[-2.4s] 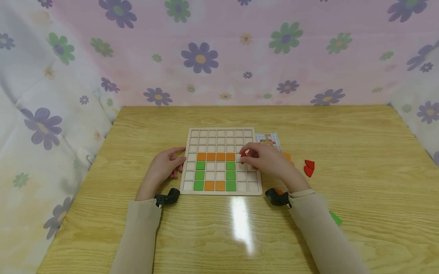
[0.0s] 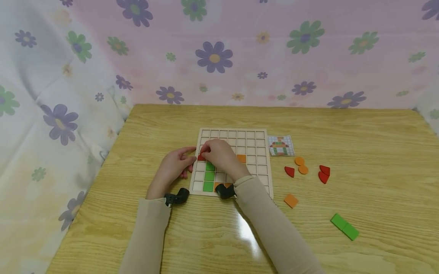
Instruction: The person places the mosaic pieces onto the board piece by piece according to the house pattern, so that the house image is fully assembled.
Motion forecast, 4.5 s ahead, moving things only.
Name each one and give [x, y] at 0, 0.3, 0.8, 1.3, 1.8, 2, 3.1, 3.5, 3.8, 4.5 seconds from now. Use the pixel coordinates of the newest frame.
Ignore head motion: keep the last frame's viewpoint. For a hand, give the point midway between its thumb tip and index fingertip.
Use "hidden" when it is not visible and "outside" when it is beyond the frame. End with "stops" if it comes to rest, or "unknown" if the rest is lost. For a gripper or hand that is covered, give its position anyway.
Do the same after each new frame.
red quarter-circle tile: [289, 171] [289, 171] [289, 171] [289, 171] hidden hidden [288, 169] [285, 165] [284, 163] [268, 157]
right hand: [206, 154] [205, 155] [207, 148] [226, 158] [252, 162] [266, 161] [293, 172] [288, 168] [284, 167] [268, 161]

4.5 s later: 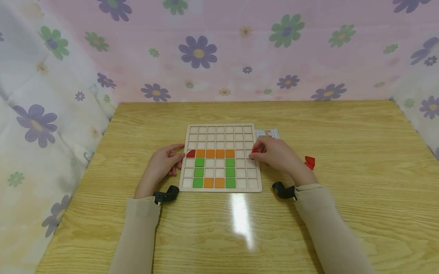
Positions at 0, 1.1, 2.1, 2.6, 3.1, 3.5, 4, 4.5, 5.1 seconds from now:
red quarter-circle tile: [256, 151] [243, 146] [242, 146] [240, 149] [240, 149] [241, 150] stops
right hand: [256, 155] [245, 149] [243, 149] [242, 152] [243, 153] [245, 153] [245, 154] [246, 153] [259, 143]

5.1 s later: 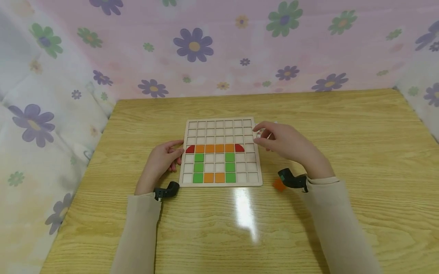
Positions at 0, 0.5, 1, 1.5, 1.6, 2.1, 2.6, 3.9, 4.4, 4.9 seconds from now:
green square tile: [336, 210] [336, 210] [336, 210] [336, 210] [336, 210] [335, 209] [320, 197] [307, 185] [302, 170] [277, 160]
green square tile: [325, 201] [325, 201] [325, 201] [325, 201] [325, 201] [325, 200] [308, 193] [294, 186] stops
right hand: [258, 137] [280, 144] [291, 160] [317, 181] [324, 187] [331, 205] [318, 198] [307, 188] [300, 175] [276, 165]

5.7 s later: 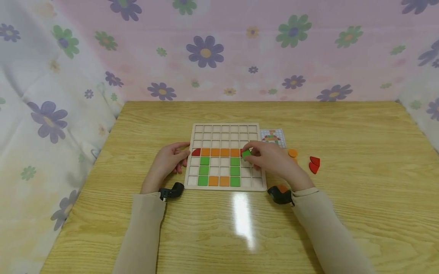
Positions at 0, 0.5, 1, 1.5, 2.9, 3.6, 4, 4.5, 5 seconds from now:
green square tile: [246, 154] [229, 147] [219, 143] stops
right hand: [247, 156] [232, 146] [221, 142] [219, 143] [228, 148] [263, 162] [272, 171] [288, 184] [297, 191]

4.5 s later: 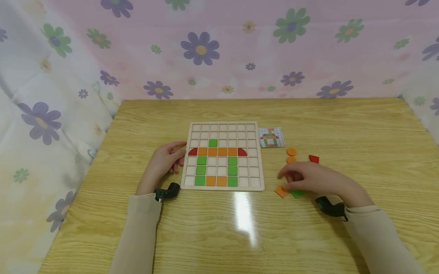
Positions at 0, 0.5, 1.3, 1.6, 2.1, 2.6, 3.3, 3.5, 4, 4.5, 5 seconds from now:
green square tile: [296, 193] [295, 189] [293, 185] [293, 184] [290, 183] [282, 172] [257, 156] [253, 152] [237, 143] [227, 138] [224, 139]
right hand: [286, 183] [295, 192] [295, 187] [295, 188] [294, 183] [283, 172] [260, 156] [256, 150] [241, 141] [230, 135] [227, 137]

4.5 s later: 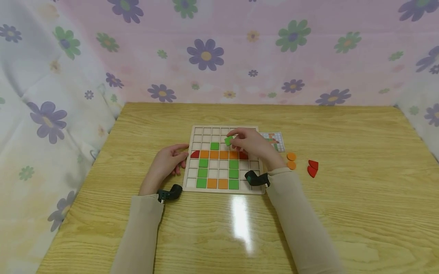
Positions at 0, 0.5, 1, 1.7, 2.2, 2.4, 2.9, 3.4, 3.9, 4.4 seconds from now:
right hand: [232, 138] [230, 141] [228, 144] [228, 146] [227, 143] [228, 143] [242, 145] [262, 147] [295, 146] [314, 153]

